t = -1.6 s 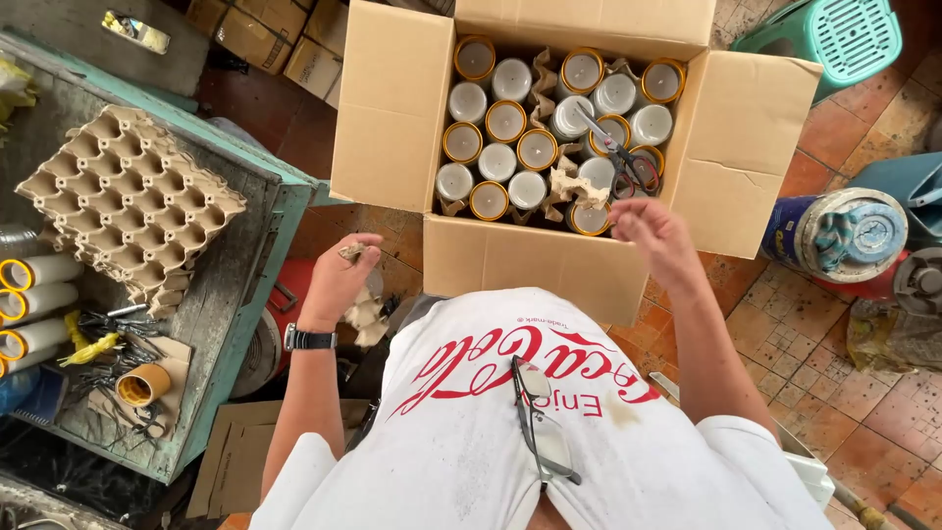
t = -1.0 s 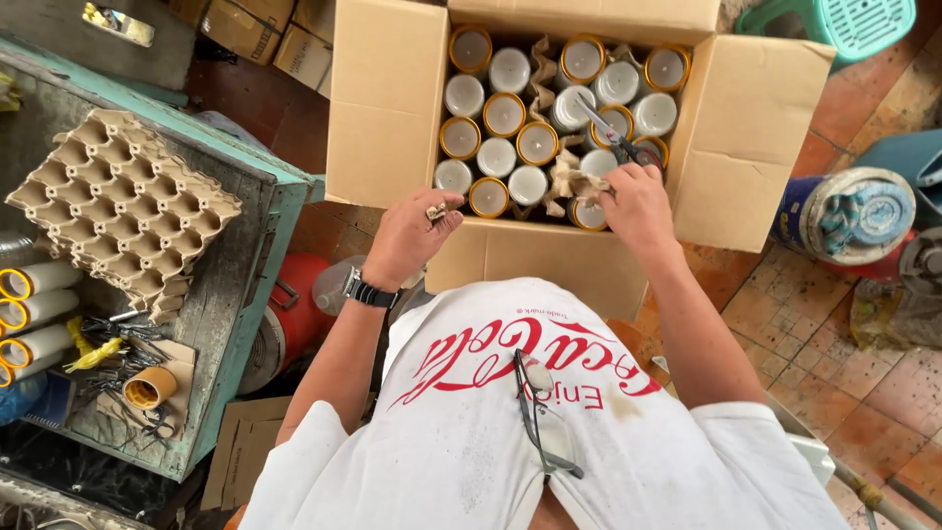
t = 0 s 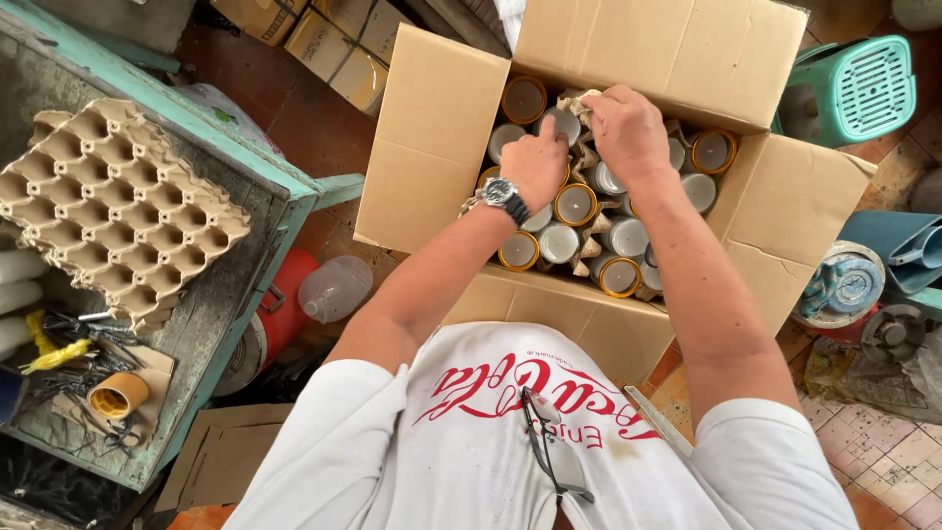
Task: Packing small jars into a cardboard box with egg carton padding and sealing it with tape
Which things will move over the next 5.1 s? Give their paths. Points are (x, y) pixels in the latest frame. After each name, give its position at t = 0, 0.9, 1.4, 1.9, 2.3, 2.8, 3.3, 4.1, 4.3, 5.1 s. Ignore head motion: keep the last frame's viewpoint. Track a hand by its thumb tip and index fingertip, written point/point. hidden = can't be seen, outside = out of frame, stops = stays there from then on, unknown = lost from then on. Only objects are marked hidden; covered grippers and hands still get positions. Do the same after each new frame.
torn egg carton piece: (578, 105) (570, 110) (570, 109) (562, 98) (565, 103) (559, 102) (560, 100) (568, 106) stops
torn egg carton strip: (469, 206) (487, 193) hidden hidden hidden hidden hidden hidden (553, 145) (645, 235)
left hand: (551, 155)/(553, 151) (566, 153)/(566, 126) (559, 153)/(564, 125) (551, 164)/(557, 130) (563, 161)/(564, 125) (562, 159)/(563, 123) (562, 158)/(564, 121) (551, 144)/(560, 125) (570, 143)/(571, 123) (637, 253)/(621, 163)
right hand: (599, 109)/(585, 99) (582, 115)/(574, 111) (578, 124)/(578, 103) (569, 118)/(560, 116) (582, 128)/(579, 106) (594, 119)/(563, 95) (584, 136)/(572, 105) (623, 181)/(610, 162) (671, 226)/(663, 206) (635, 284)/(654, 253)

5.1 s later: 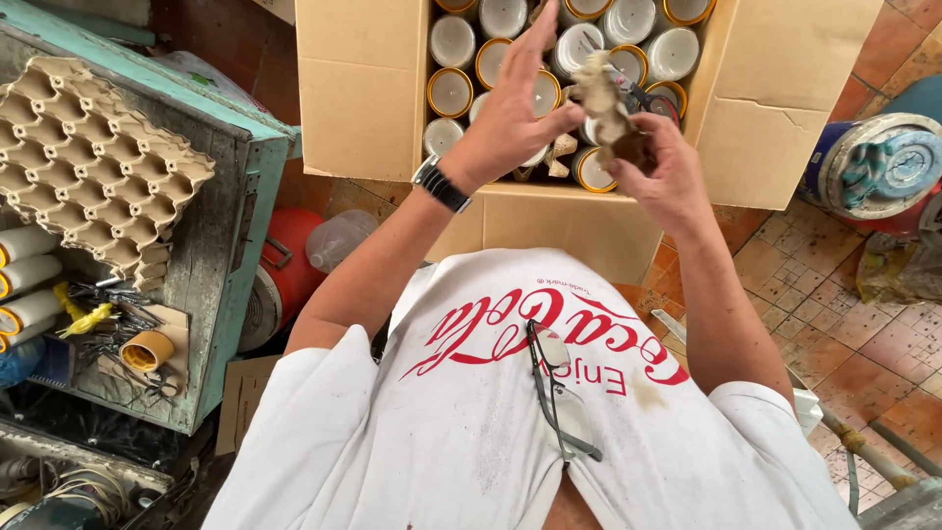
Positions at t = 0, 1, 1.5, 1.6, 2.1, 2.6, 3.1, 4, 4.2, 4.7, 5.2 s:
torn egg carton strip: (608, 106) (594, 206) (582, 206) (582, 205) (588, 225) (581, 197) (553, 178) (689, 12) stops
left hand: (582, 115)/(554, 10) (570, 212)/(565, 184) (582, 225)/(568, 200) (589, 225)/(569, 202) (579, 223)/(586, 205) (574, 179)/(574, 154) (554, 197)/(547, 193) (527, 166)/(530, 155) (523, 162)/(527, 158) (516, 158)/(516, 169) (512, 174)/(508, 167)
right hand: (602, 165)/(622, 127) (588, 229)/(597, 190) (573, 224)/(592, 212) (578, 222)/(597, 214) (578, 241)/(596, 243) (570, 187)/(579, 187) (552, 205)/(568, 200) (555, 163)/(553, 138) (533, 191)/(529, 165) (538, 170)/(536, 169) (533, 180)/(531, 179)

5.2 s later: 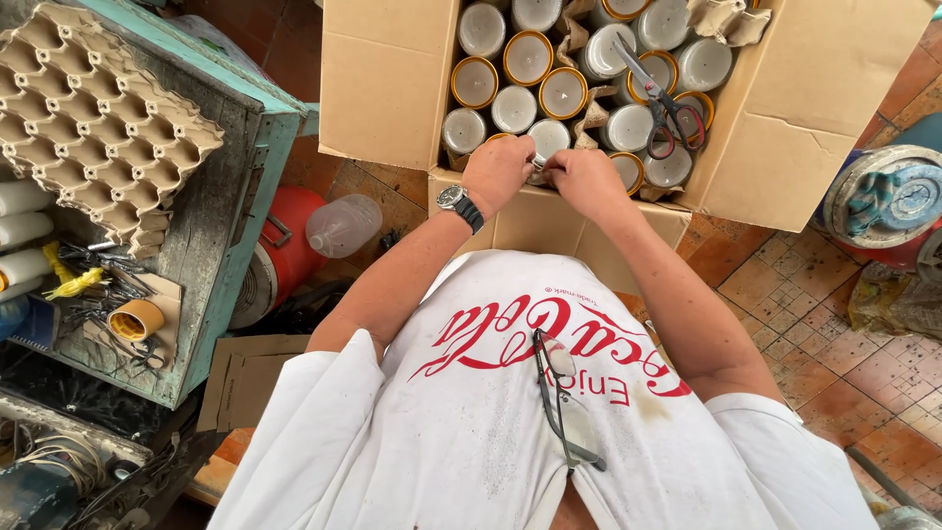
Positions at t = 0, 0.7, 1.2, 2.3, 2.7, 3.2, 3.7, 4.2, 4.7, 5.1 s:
torn egg carton strip: (727, 21) (727, 21) (718, 9) (544, 153) (532, 143) (547, 205) (630, 167) (635, 191) (662, 197) (758, 185)
left hand: (528, 169)/(525, 162) (530, 174)/(516, 183) (530, 168)/(530, 161) (519, 130)/(547, 126) (527, 143)/(524, 141) (532, 183)/(516, 188) (473, 131)/(478, 131) (480, 170)/(448, 166) (441, 169)/(447, 178) (513, 183)/(452, 200)
right hand: (551, 176)/(548, 175) (543, 185)/(543, 186) (705, 34)/outside (557, 143)/(542, 140) (524, 163)/(537, 145) (532, 187)/(533, 186) (639, 145)/(641, 144) (644, 169)/(640, 169) (678, 177)/(669, 175) (815, 167)/(781, 161)

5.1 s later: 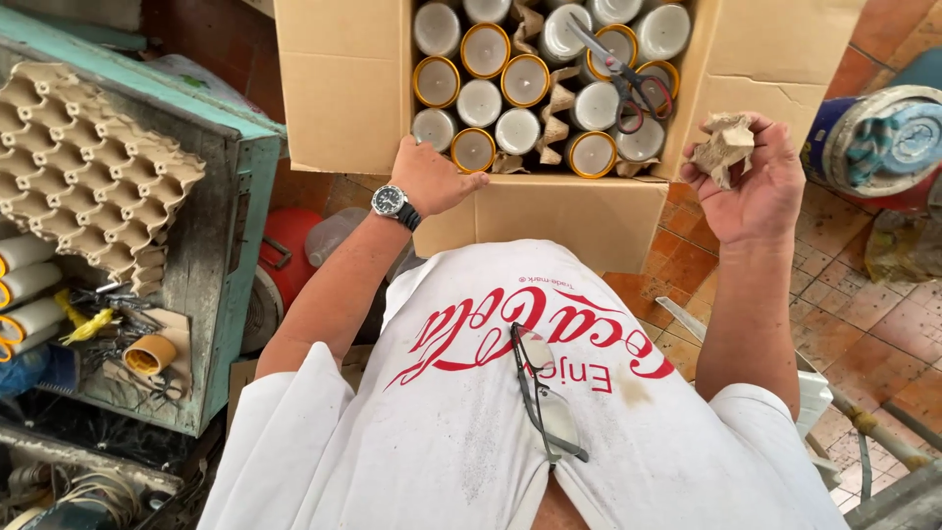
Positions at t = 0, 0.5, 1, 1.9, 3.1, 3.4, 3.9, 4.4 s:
torn egg carton strip: (723, 149) (631, 177) (575, 191) (559, 186) (622, 136) (602, 142) (528, 94) (486, 144)
small egg carton scrap: hidden hidden hidden hidden hidden (652, 122) (716, 128) (636, 157)
left hand: (488, 178)/(431, 202) (547, 179)/(563, 140) (553, 191)/(556, 176) (544, 177)/(542, 183) (607, 141)/(619, 123) (596, 144)/(611, 126) (520, 88)/(533, 69) (492, 136)/(494, 122)
right hand: (776, 124)/(744, 121) (648, 180)/(637, 140) (548, 213)/(569, 181) (550, 183)/(549, 187) (609, 149)/(626, 132) (619, 137)/(621, 135) (698, 122)/(700, 108) (665, 152)/(668, 163)

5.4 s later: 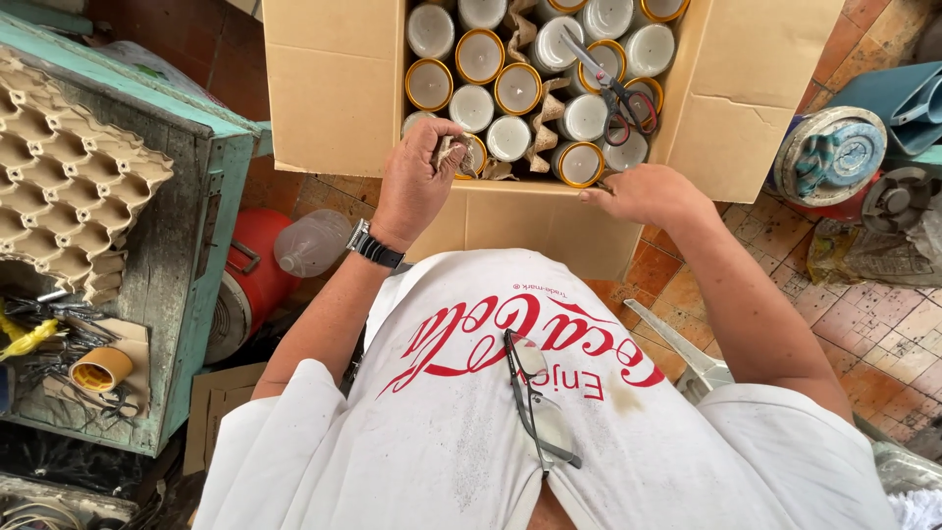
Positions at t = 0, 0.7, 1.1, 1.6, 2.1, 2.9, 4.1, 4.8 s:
torn egg carton strip: (452, 153) (522, 168) (551, 145) outside outside outside outside outside
left hand: (462, 145)/(460, 131) (531, 178)/(537, 133) (516, 184)/(506, 136) (453, 171)/(454, 155) (478, 14)/outside (515, 4)/(490, 3) (419, 42)/(420, 15) (419, 40)/(423, 18)
right hand: (587, 192)/(612, 194) (524, 193)/(528, 128) (544, 151)/(543, 133) outside outside outside outside outside

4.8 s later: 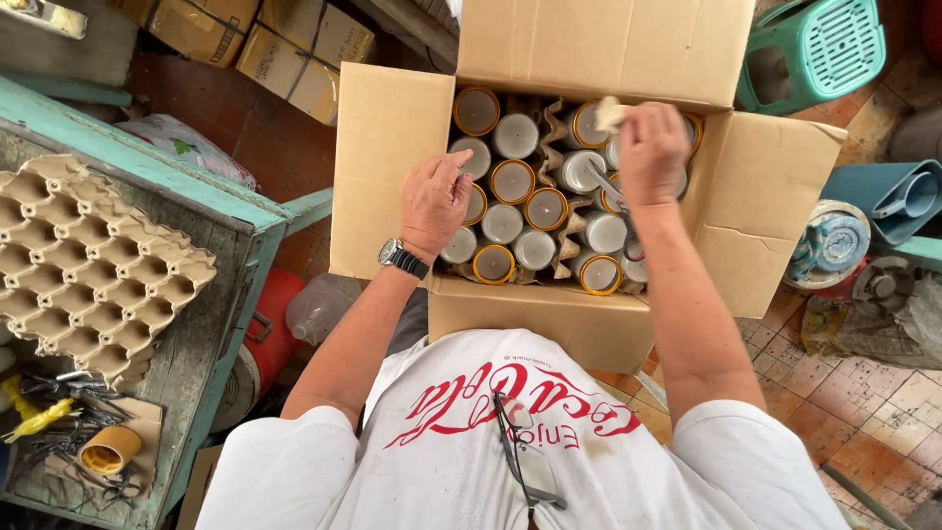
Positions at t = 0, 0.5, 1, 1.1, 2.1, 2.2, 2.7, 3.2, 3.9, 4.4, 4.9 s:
left hand: (465, 174)/(471, 157) (463, 175)/(470, 159) (476, 169)/(483, 156) (501, 158)/(512, 144) (535, 126)/(518, 133) (527, 126)/(514, 132) (507, 112)/(519, 111) (496, 127)/(515, 130) (503, 114)/(513, 113) (495, 89)/(509, 92) (497, 107)/(500, 94)
right hand: (634, 113)/(629, 116) (637, 113)/(638, 123) (622, 146)/(621, 133) (621, 146)/(621, 136) (623, 287)/(628, 261) (624, 289)/(630, 259) (628, 287)/(629, 262) (526, 194)/(542, 147) (519, 189)/(552, 160) (567, 150)/(565, 130) (551, 123)/(541, 108)

